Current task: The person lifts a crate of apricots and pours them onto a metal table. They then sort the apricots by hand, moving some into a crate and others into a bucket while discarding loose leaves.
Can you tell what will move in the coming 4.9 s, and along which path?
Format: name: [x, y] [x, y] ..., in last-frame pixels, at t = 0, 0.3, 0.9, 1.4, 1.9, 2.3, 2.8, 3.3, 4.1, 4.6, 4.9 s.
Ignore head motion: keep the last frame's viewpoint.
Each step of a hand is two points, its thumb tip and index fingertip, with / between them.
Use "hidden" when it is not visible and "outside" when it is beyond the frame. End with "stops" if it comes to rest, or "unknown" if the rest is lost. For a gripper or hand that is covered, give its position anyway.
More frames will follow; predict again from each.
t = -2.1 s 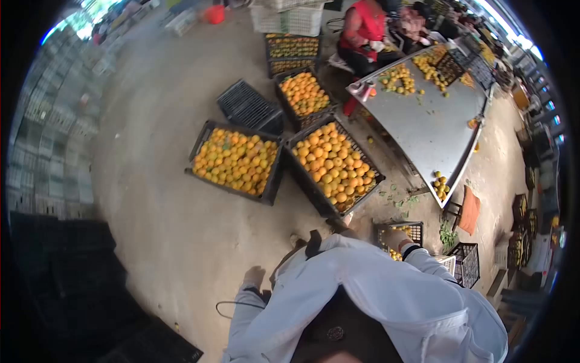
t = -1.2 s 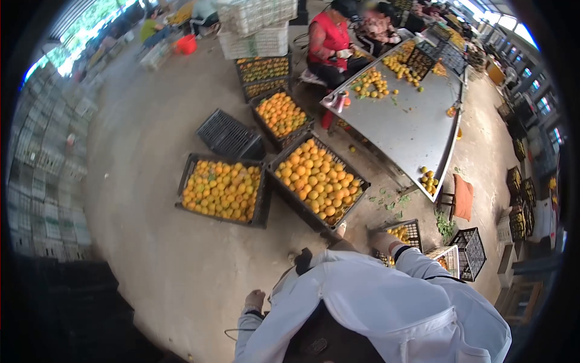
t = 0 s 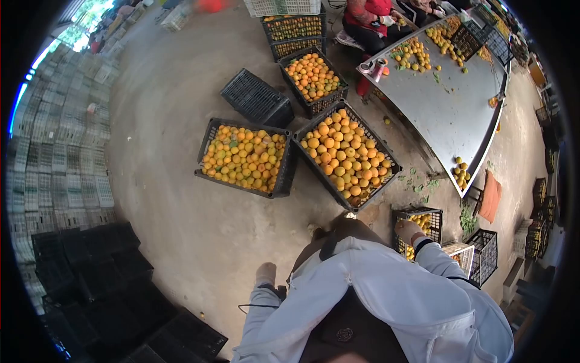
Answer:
black crate of large yellow apricots: [346, 156] [346, 156] [347, 152] [345, 159] [366, 143] [417, 116] [434, 109] [434, 101] [422, 107] stops
left hand: [274, 264]/[270, 263] [255, 216]/[255, 216] [318, 120]/[312, 115] [320, 123]/[310, 123] [324, 115]/[320, 121] [381, 93]/[380, 98] [414, 77]/[407, 83] [417, 75]/[405, 81] [293, 158]/[284, 159] [279, 132]/[263, 130] [284, 122]/[270, 123]
right hand: [397, 228]/[397, 227] [397, 211]/[397, 213] [381, 190]/[387, 196] [370, 199]/[369, 197] [410, 164]/[406, 168] [462, 140]/[459, 143] [469, 128]/[469, 137] [456, 126]/[460, 124] [443, 106]/[446, 112] stops

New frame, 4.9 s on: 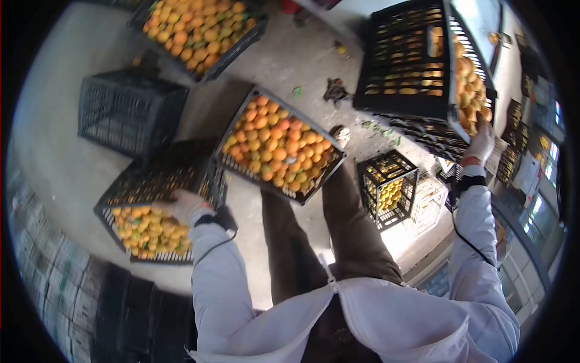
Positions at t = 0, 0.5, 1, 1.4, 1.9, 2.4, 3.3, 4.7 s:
black crate of large yellow apricots: [428, 77] [422, 78] [422, 89] [423, 93] [420, 93] [421, 98] [423, 97] [425, 91]
handful of ripe orange apricots: hidden hidden hidden [289, 145] [293, 152] [277, 172] [289, 167] hidden
left hand: [172, 193]/[155, 204] [172, 193]/[155, 204] [193, 188]/[167, 190] [295, 154]/[286, 142] [282, 145]/[291, 147] [265, 166]/[277, 164] [286, 154]/[286, 159] [285, 126]/[281, 121]
right hand: [483, 118]/[478, 111] [483, 117]/[476, 111] [480, 118]/[475, 110] [487, 126]/[481, 119] [489, 131]/[483, 124] [485, 129]/[479, 122] [490, 134]/[485, 126] [492, 134]/[489, 127]

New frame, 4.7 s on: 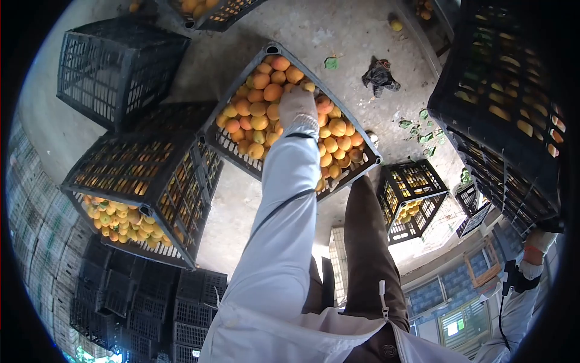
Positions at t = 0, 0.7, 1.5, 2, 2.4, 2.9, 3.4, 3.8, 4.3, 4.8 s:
black crate of large yellow apricots: [497, 113] [500, 120] [529, 97] [552, 118] [551, 120] [504, 103] [493, 116] stops
moldy apricot clump with leaf: [305, 149] [305, 149] [305, 149] [305, 149] [305, 149] [305, 149] [305, 149] [303, 157] [301, 167] [298, 178]
left hand: [307, 105]/[302, 97] [307, 108]/[304, 110] [406, 14]/outside unknown
right hand: [551, 204]/[549, 192] [551, 204]/[550, 191] [554, 190]/[546, 179] [559, 192]/[550, 183] [560, 190]/[551, 182] [548, 190]/[548, 173] [551, 195]/[548, 184] stops

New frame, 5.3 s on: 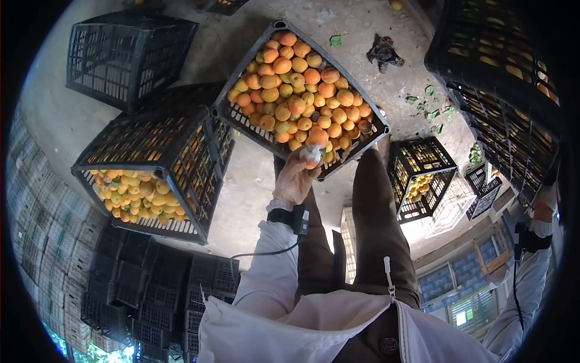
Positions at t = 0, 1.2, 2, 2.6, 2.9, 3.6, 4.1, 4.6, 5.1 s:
black crate of large yellow apricots: [494, 86] [498, 82] [519, 85] [531, 97] stops
moldy apricot clump with leaf: [314, 149] [310, 149] [358, 236] [522, 295] hidden [502, 285] [452, 274] [487, 246] [510, 240]
left hand: [304, 162]/[307, 145] [292, 138]/[310, 132] [356, 236]/[381, 204] [512, 286]/[517, 261] [526, 317]/[530, 297] [308, 320]/[307, 274] [436, 350]/[440, 335] unknown

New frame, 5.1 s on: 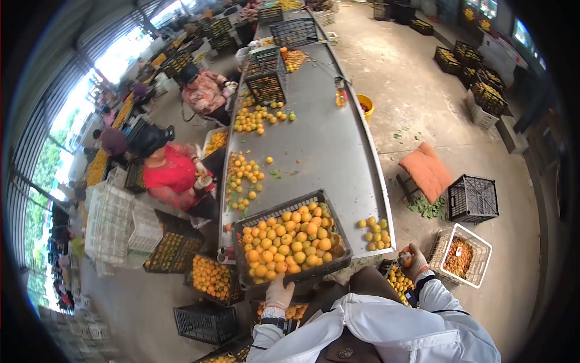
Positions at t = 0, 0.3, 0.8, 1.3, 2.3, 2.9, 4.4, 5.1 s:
moldy apricot clump with leaf: [405, 259] [405, 245] [404, 176] hidden hidden hidden hidden hidden
left hand: [292, 283]/[282, 274] [298, 275]/[289, 268] [321, 267]/[310, 262] [323, 283]/[313, 278] [263, 256]/[280, 230] [264, 343]/[271, 321] [329, 352]/[329, 350] [328, 351]/[328, 350]
right hand: [412, 244]/[407, 250] [409, 231]/[405, 237] [406, 163]/[404, 167] [381, 152]/[381, 153] [388, 192]/[385, 191] [293, 331]/[278, 322] [359, 273]/[359, 265] [360, 273]/[359, 268]

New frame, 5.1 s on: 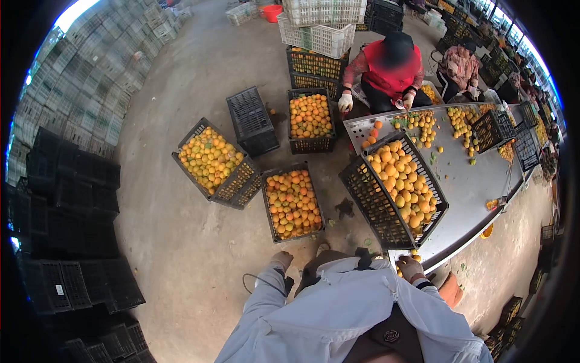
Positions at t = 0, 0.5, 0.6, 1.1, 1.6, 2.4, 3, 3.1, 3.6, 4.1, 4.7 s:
left hand: [291, 259]/[290, 258] [288, 262]/[289, 261] [291, 264]/[289, 262] [294, 263]/[291, 262] [299, 221]/[288, 211] [293, 250]/[291, 247] [287, 260]/[282, 256] [289, 260]/[284, 256] [291, 263]/[285, 260] [296, 250]/[287, 241] [290, 253]/[283, 248]

